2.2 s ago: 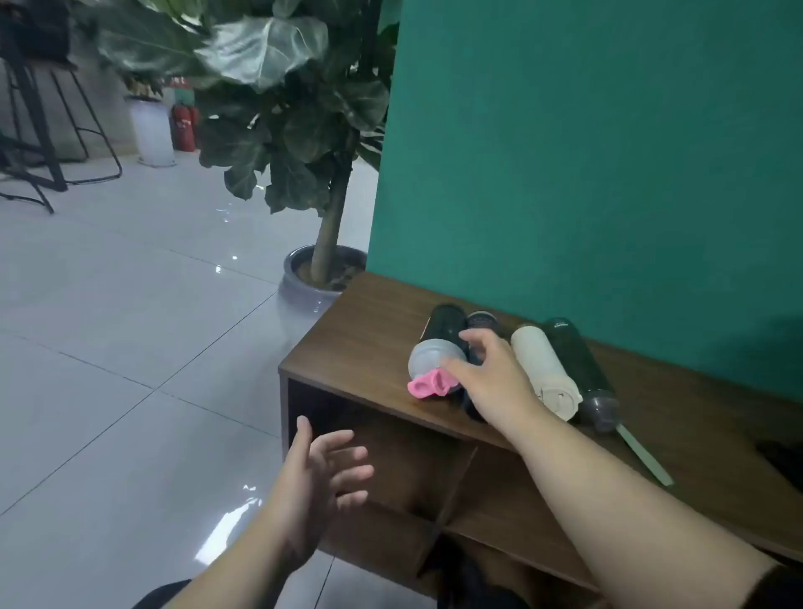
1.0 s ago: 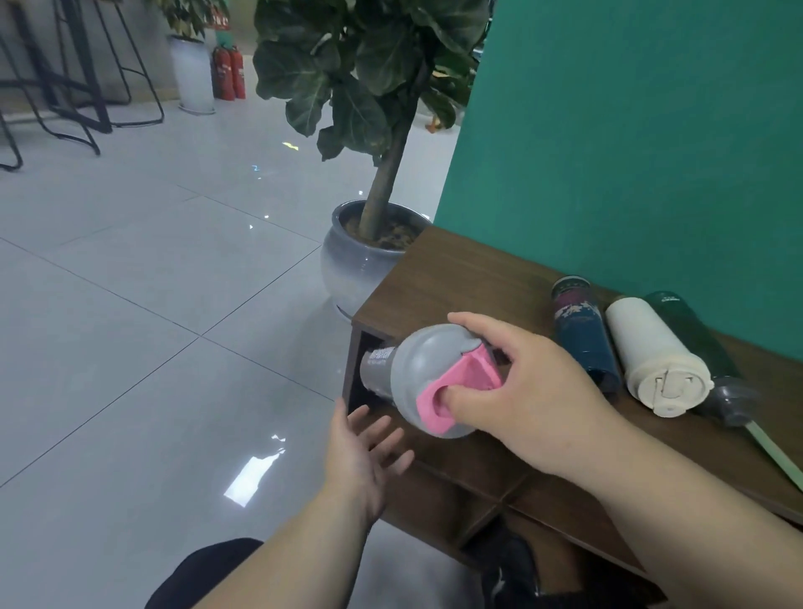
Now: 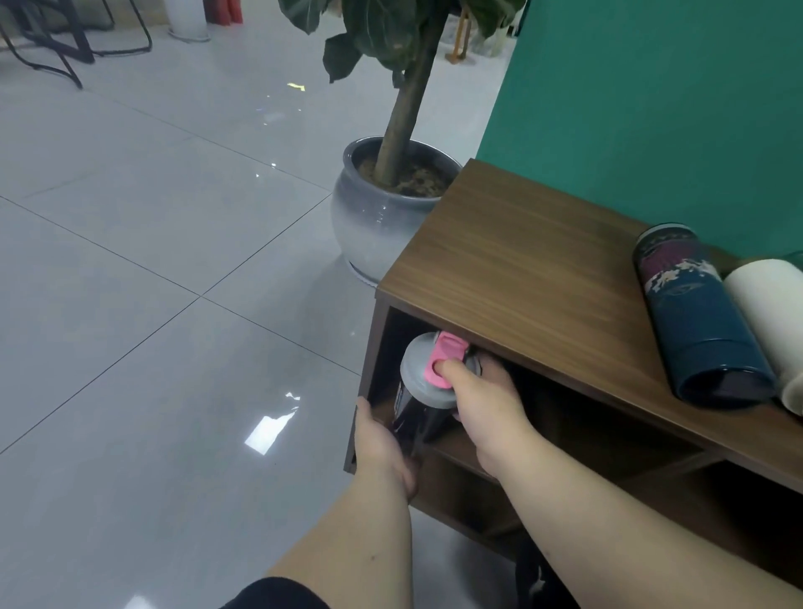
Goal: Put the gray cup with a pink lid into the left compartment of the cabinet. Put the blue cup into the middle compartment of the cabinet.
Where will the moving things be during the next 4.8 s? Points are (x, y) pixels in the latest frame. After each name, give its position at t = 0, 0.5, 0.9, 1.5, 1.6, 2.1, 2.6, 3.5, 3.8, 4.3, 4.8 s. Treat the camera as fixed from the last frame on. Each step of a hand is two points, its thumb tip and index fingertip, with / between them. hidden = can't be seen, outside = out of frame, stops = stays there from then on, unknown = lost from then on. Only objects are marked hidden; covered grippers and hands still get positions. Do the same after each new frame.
blue patterned cup: (698, 318) (698, 318) (698, 318) (697, 302) (684, 299) (738, 465) (535, 471) (521, 433) (540, 436) stops
white lidded cup: (775, 320) (775, 320) (775, 320) (775, 320) (775, 320) (775, 320) (775, 320) (775, 320) (775, 320) (775, 320) (782, 344)
left hand: (368, 391)/(402, 408) (370, 386)/(399, 402) (368, 394)/(395, 409) (480, 418)/(520, 448) (485, 427)/(529, 460) (496, 418)/(534, 435) (483, 457)/(495, 474) (470, 412)/(517, 439) (471, 422)/(500, 459) (594, 484)/(626, 528) (636, 517)/(664, 565)
right hand: (436, 369)/(446, 349) (439, 364)/(448, 353) (442, 360)/(455, 345) (698, 360)/(773, 298) (670, 360)/(740, 312) outside (556, 515)/(609, 455) (535, 418)/(551, 415) (535, 444)/(572, 413) outside outside

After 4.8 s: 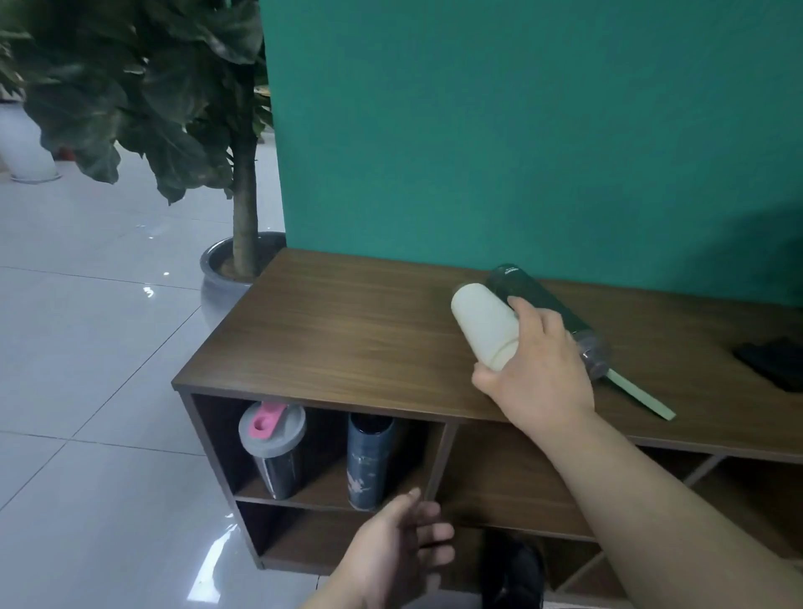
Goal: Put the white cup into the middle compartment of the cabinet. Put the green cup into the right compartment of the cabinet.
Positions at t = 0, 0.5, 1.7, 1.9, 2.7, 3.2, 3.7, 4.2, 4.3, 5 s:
white lidded cup: (492, 330) (567, 497) (497, 471) (490, 469) stops
green translucent bottle with strap: (556, 314) (556, 314) (404, 408) (384, 420) (385, 466) (582, 552) (598, 525) (578, 489) (575, 489) (576, 480)
left hand: (420, 493)/(443, 522) (445, 450)/(473, 459) unknown
right hand: (475, 369)/(512, 302) (569, 529)/(610, 434) unknown

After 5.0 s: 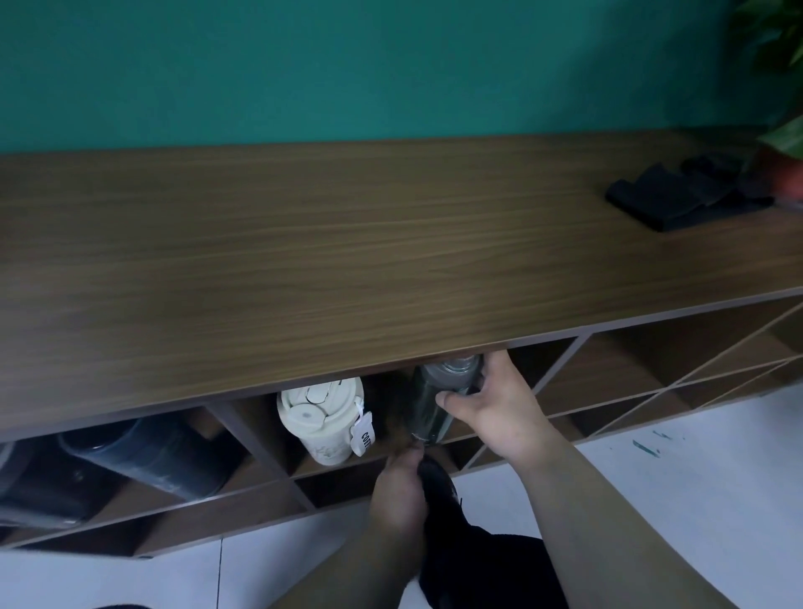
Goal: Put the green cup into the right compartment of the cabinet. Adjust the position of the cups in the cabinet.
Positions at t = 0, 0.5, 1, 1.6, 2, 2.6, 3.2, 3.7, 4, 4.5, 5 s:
gray shaker cup with pink lid: (48, 485) (48, 485) (48, 485) (48, 485) (48, 485) (48, 485) (48, 485) (48, 485) (48, 485) (48, 485) (37, 459)
blue patterned cup: (151, 457) (151, 457) (151, 457) (151, 457) (151, 457) (151, 457) (151, 457) (140, 462) (134, 463) (95, 456) (95, 456)
left hand: (423, 433)/(434, 435) (430, 366)/(419, 344) (427, 405)/(400, 385) (286, 441)/(308, 457) (294, 420)/(317, 389) (300, 445)/(320, 394) (171, 488)/(209, 473) (35, 470)/(114, 440) (26, 464)/(107, 426) outside outside
right hand: (435, 399)/(448, 339) (456, 417)/(458, 351) (450, 411)/(476, 352) (322, 447)/(358, 383) (310, 450)/(314, 393) (337, 446)/(330, 384) (199, 556)/(205, 501) (113, 523)/(171, 420) (114, 525)/(173, 420) outside/(44, 459) outside

